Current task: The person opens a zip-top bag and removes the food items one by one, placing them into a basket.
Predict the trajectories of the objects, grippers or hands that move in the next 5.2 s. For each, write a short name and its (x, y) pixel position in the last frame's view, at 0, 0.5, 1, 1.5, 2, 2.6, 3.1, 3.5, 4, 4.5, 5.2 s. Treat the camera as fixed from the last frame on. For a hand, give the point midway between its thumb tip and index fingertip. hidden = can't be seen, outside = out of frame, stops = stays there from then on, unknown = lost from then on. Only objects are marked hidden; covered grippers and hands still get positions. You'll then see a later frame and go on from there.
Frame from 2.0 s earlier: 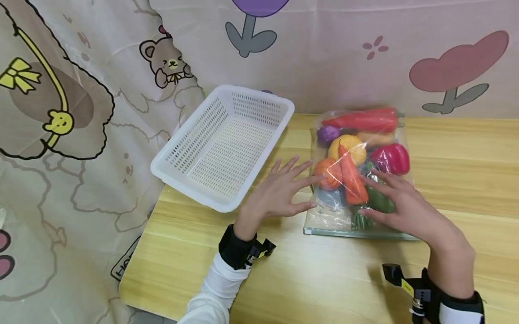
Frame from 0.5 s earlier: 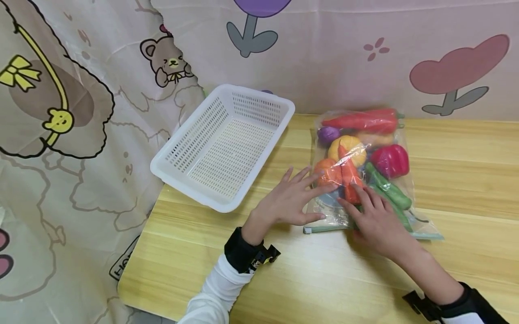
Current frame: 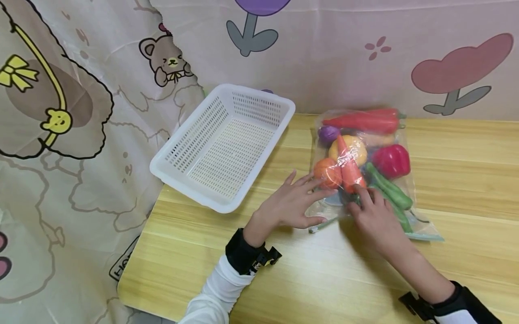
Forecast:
clear zip-top bag: (363, 172) (362, 166) (356, 159) (349, 158) (345, 159) (340, 164) stops
orange toy carrot: (350, 168) (346, 156) (336, 149) (326, 150) (323, 150) stops
green toy cucumber: (402, 220) hidden hidden hidden (342, 186) (347, 191) (339, 188) hidden hidden hidden (334, 191)
small orange toy pumpkin: (328, 174) (328, 171) (322, 166) (319, 167) (315, 165) (310, 164) stops
green toy chili pepper: (390, 188) hidden hidden hidden hidden (343, 184) hidden hidden hidden hidden hidden
left hand: (337, 208) (339, 211) (334, 193) (321, 185) (312, 181) (305, 175) (305, 173) (308, 176) (310, 175) (316, 179) (308, 174)
right hand: (362, 215) (370, 193) (367, 180) (364, 177) (341, 179) (372, 182) (354, 171) (316, 180) (314, 179) (321, 181) (345, 179)

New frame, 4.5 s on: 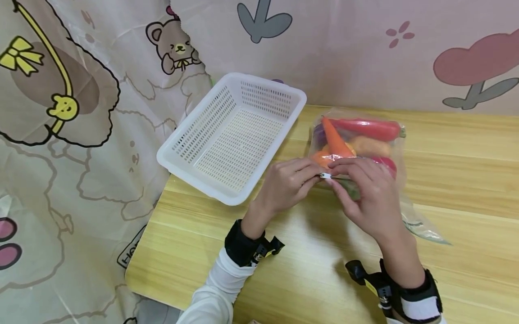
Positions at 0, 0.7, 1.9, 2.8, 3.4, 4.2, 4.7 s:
clear zip-top bag: (360, 160) (356, 159) (357, 156) (362, 154) (362, 154) (359, 185) (359, 185)
orange toy carrot: (337, 143) (335, 143) (336, 140) (336, 141) (333, 144) (339, 174) (339, 174)
green toy cucumber: hidden (352, 187) (377, 185) (377, 178) (369, 179) (369, 220) (369, 219)
small orange toy pumpkin: (323, 158) (321, 158) (322, 159) (320, 157) (320, 165) (318, 181) (318, 187)
green toy chili pepper: hidden hidden (388, 180) (387, 173) (387, 175) (379, 205) (380, 205)
left hand: (329, 174) (321, 169) (314, 165) (300, 159) (307, 167) (341, 221) (349, 239)
right hand: (337, 177) (362, 174) (415, 170) (483, 166) (477, 167) (477, 172) (474, 173)

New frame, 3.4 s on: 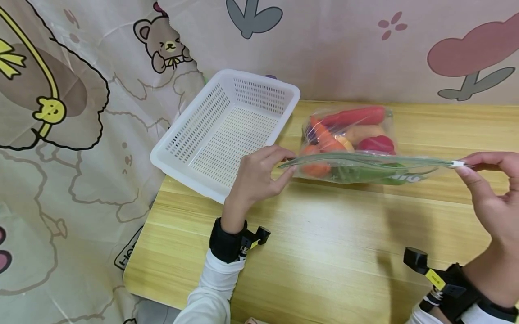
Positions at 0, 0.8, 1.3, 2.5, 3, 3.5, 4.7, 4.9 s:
clear zip-top bag: (355, 148) (353, 180) (353, 180) (349, 162) (347, 158) (351, 155) (366, 149) (365, 148)
orange toy carrot: (327, 140) (334, 170) (334, 169) (332, 164) (326, 151) (327, 145) (336, 148) (338, 149)
green toy cucumber: (363, 174) (364, 215) (364, 214) (351, 196) (346, 194) (349, 195) (347, 183) (347, 183)
small orange toy pumpkin: (315, 161) (313, 177) (313, 183) (319, 177) hidden hidden hidden hidden
green toy chili pepper: (381, 169) (374, 200) (375, 200) (362, 186) (358, 186) (359, 186) (361, 180) (361, 180)
left hand: (300, 164) (336, 216) (345, 234) (325, 159) (349, 173) (349, 171) (336, 166) (320, 174)
right hand: (470, 159) (471, 164) (468, 165) (382, 178) (380, 169) (375, 173) (370, 166) (372, 165)

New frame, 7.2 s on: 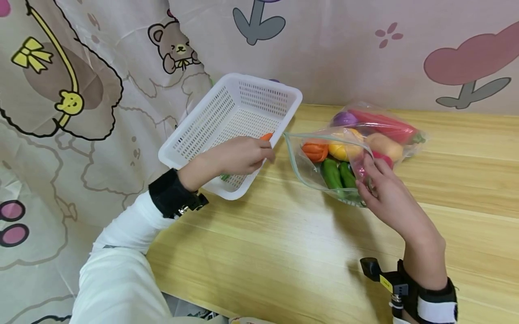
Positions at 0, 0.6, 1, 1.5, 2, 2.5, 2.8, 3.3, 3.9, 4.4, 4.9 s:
green toy cucumber: (332, 176) (332, 176) (336, 188) (333, 186) (331, 188) (330, 186) (317, 184) (280, 178) (256, 166) (243, 167) (230, 168)
left hand: (271, 161) (346, 183) (350, 180) (349, 183) (347, 188) (344, 182) (333, 181) (294, 175) (261, 170) (254, 166) (298, 169)

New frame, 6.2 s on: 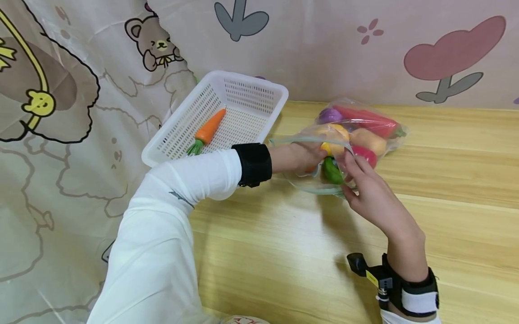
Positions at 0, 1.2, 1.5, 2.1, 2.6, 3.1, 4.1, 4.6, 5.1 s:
small orange toy pumpkin: hidden (252, 157) (238, 153) (235, 153) (231, 154) stops
green toy chili pepper: (332, 171) (332, 171) (332, 171) (332, 171) (332, 171) (327, 175) (320, 180) (318, 180) (288, 169)

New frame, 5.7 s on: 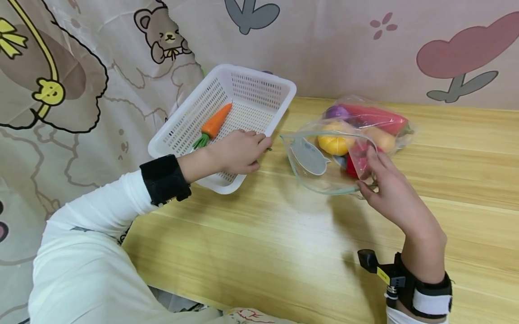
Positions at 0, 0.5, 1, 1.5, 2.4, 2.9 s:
left hand: (266, 154) (263, 136) (267, 125) (334, 166) (364, 168) unknown

